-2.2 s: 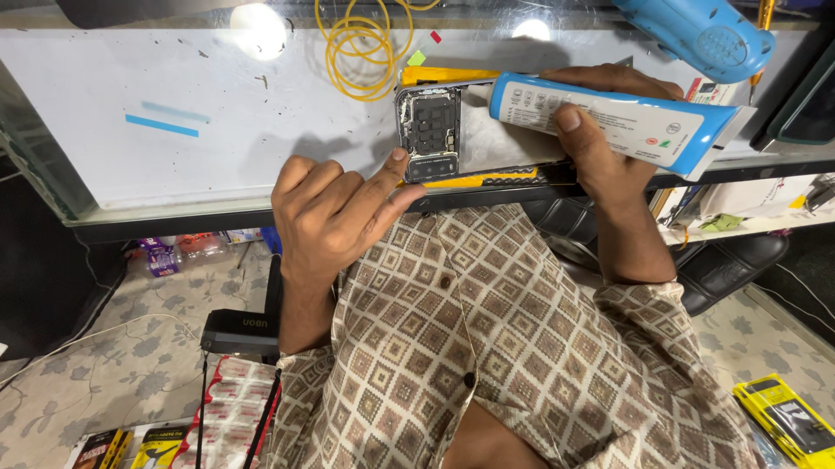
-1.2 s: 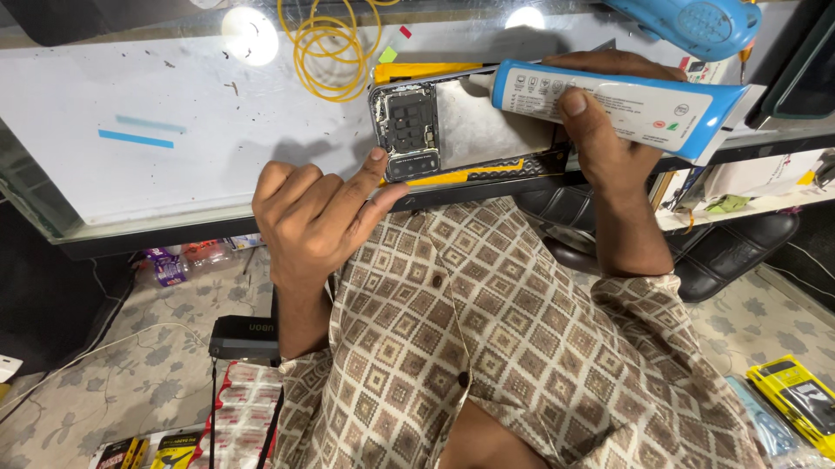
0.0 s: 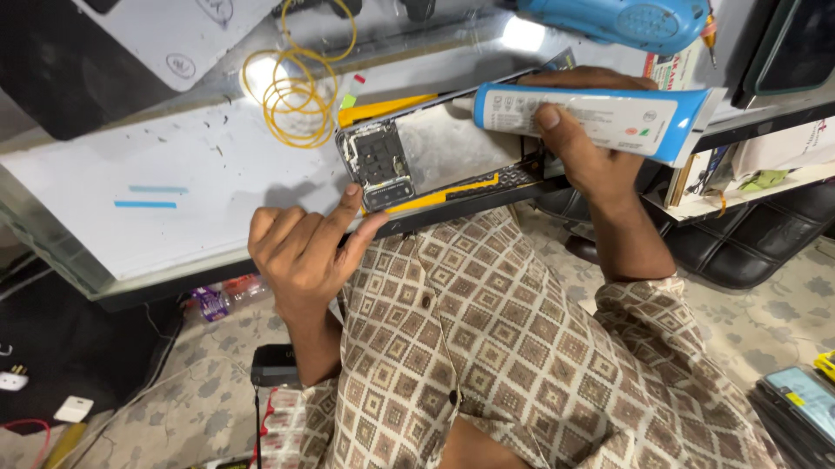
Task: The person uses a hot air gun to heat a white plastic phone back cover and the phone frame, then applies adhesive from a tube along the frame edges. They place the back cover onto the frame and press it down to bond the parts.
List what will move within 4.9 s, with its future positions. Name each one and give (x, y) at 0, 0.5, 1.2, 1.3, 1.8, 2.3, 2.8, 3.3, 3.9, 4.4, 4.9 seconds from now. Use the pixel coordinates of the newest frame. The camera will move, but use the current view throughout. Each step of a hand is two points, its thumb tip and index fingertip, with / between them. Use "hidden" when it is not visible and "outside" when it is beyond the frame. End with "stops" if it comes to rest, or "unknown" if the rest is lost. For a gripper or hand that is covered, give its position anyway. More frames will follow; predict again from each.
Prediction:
blue and white adhesive tube: (590, 117) (605, 114) (611, 113) (610, 113) (605, 114) (600, 106) (606, 107) (616, 105) (617, 108) (629, 107) (634, 114)
left hand: (386, 212)/(352, 188) (385, 211)/(352, 185) (382, 212)/(347, 187) (381, 211)/(347, 187) (376, 215)/(344, 189) (371, 214)/(340, 190) (368, 214)/(337, 192) (367, 215)/(335, 193) stops
right hand: (543, 110)/(537, 94) (560, 104)/(556, 86) (569, 104)/(563, 80) (570, 104)/(563, 80) (568, 102)/(563, 78) (567, 95)/(562, 73) (573, 97)/(570, 75) (589, 93)/(590, 73) (585, 96)/(585, 75) (599, 95)/(602, 77) (603, 99)/(604, 82)

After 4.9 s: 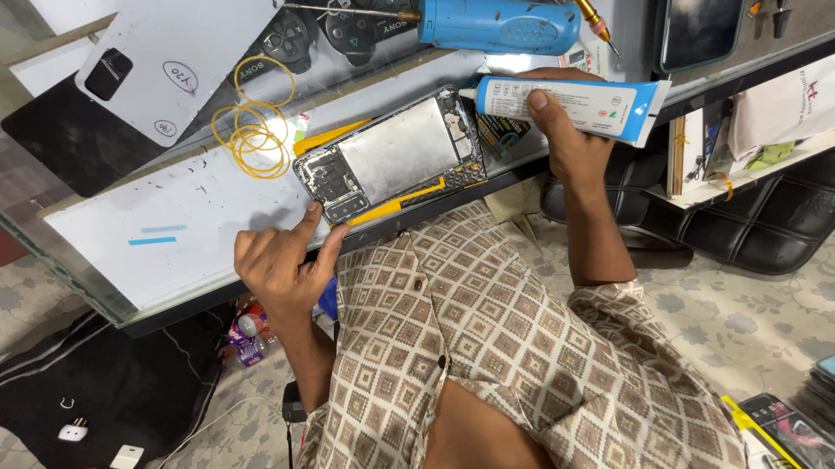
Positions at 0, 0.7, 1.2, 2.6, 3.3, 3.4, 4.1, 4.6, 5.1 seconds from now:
blue and white adhesive tube: (568, 106) (574, 115) (576, 123) (580, 149) (576, 156) (575, 157) (558, 155) (540, 161) (530, 166)
right hand: (537, 98)/(536, 84) (543, 108)/(544, 92) (541, 118)/(537, 103) (544, 144)/(538, 131) (538, 156)/(530, 137) (536, 156)/(528, 138) (516, 157)/(510, 143) (499, 164)/(492, 150) (486, 170)/(481, 154)

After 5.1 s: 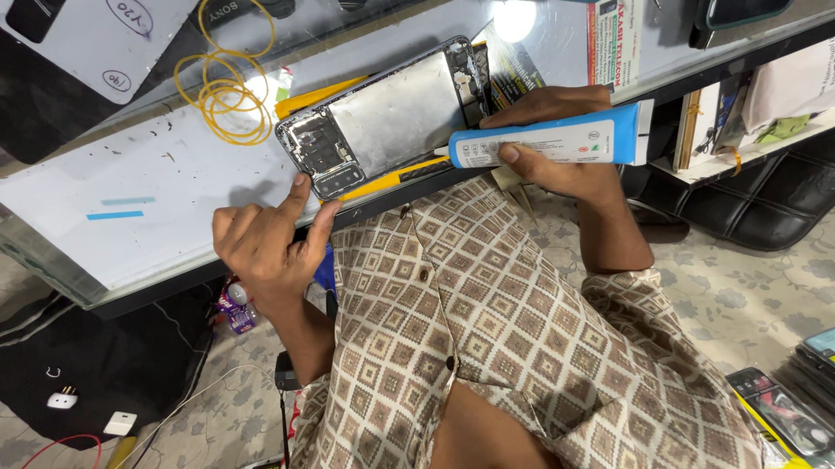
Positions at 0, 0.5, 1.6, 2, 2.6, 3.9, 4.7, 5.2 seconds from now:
blue and white adhesive tube: (548, 142) (522, 147) (487, 159) (480, 164) (465, 167) (438, 186) (425, 197) (395, 195)
right hand: (498, 145)/(493, 126) (473, 157)/(468, 133) (440, 173)/(434, 147) (433, 181)/(425, 154) (419, 187)/(411, 159) (396, 203)/(381, 176) (381, 210)/(367, 180) (352, 213)/(345, 184)

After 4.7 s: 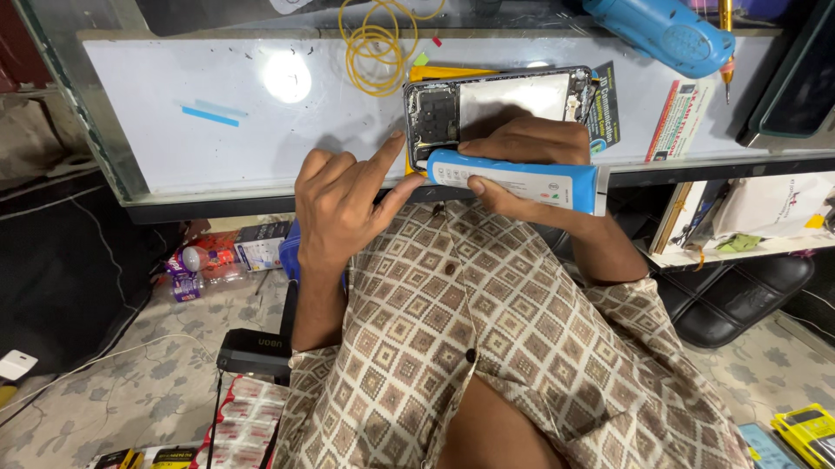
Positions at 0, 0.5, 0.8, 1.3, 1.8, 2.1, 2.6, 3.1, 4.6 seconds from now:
blue and white adhesive tube: (514, 180) (504, 164) (503, 146) (494, 134) (501, 115) (500, 112) (499, 100) (503, 86) (648, 52)
left hand: (420, 177)/(395, 137) (420, 178)/(395, 137) (418, 177)/(395, 137) (418, 178)/(397, 139) (417, 179)/(395, 140) (415, 179)/(394, 137) (418, 180)/(395, 139) (419, 179)/(396, 139) (402, 132)/(329, 58)
right hand: (467, 180)/(464, 148) (454, 170)/(457, 141) (453, 164)/(450, 131) (438, 157)/(444, 122) (444, 141)/(449, 106) (446, 137)/(450, 103) (442, 122)/(456, 94) (451, 106)/(461, 79) (712, 34)/(628, 41)

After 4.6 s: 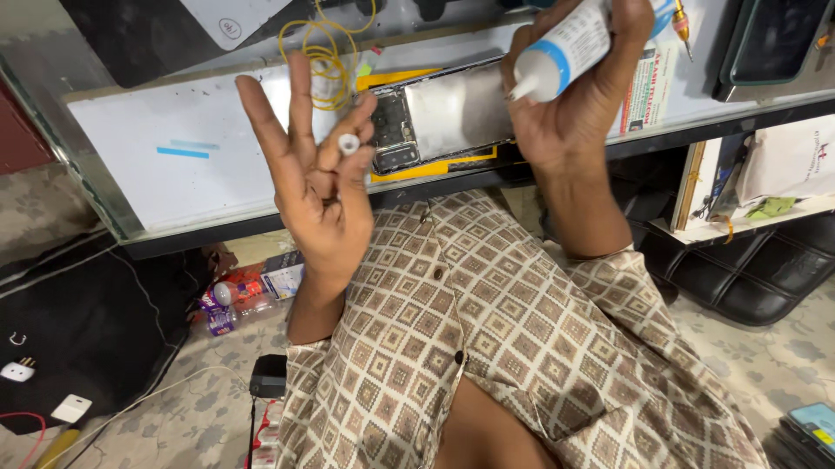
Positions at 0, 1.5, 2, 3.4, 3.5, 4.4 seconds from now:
blue and white adhesive tube: (587, 34) (554, 43) (616, 53) (583, 100) (583, 97) (583, 109)
small white tube cap: (348, 143) (446, 152) (440, 150) (451, 151) (454, 150) (446, 146)
left hand: (349, 149)/(257, 93) (462, 164)/(436, 138) (448, 162)/(431, 140) (459, 165)/(448, 148) (458, 166)/(447, 149) (446, 155)/(435, 132)
right hand: (647, 6)/(565, 26) (628, 17)/(529, 43) (652, 47)/(568, 48) (578, 97)/(539, 108) (580, 94)/(542, 110) (565, 119)/(529, 97)

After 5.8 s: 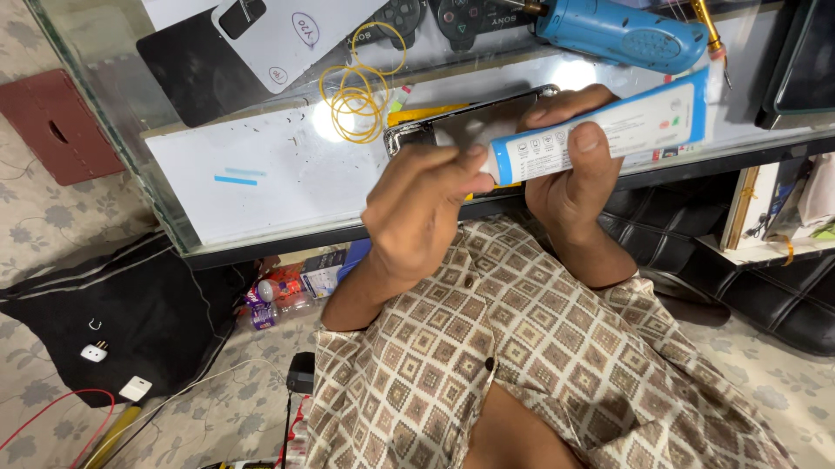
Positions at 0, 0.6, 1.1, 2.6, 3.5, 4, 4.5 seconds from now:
blue and white adhesive tube: (600, 132) (612, 138) (598, 137) (502, 123) (550, 73) (505, 73) (500, 60)
small white tube cap: (480, 164) (484, 167) (470, 173) (391, 148) (452, 51) (415, 80) (419, 66)
left hand: (479, 169)/(475, 149) (482, 183)/(483, 151) (462, 186)/(459, 164) (399, 155)/(395, 148) (326, 105)/(252, 57) unknown
right hand: (586, 130)/(557, 119) (578, 145)/(561, 124) (572, 134)/(561, 116) (540, 130)/(548, 94) (591, 85)/(588, 54) (528, 90)/(534, 57) (524, 81)/(523, 66)

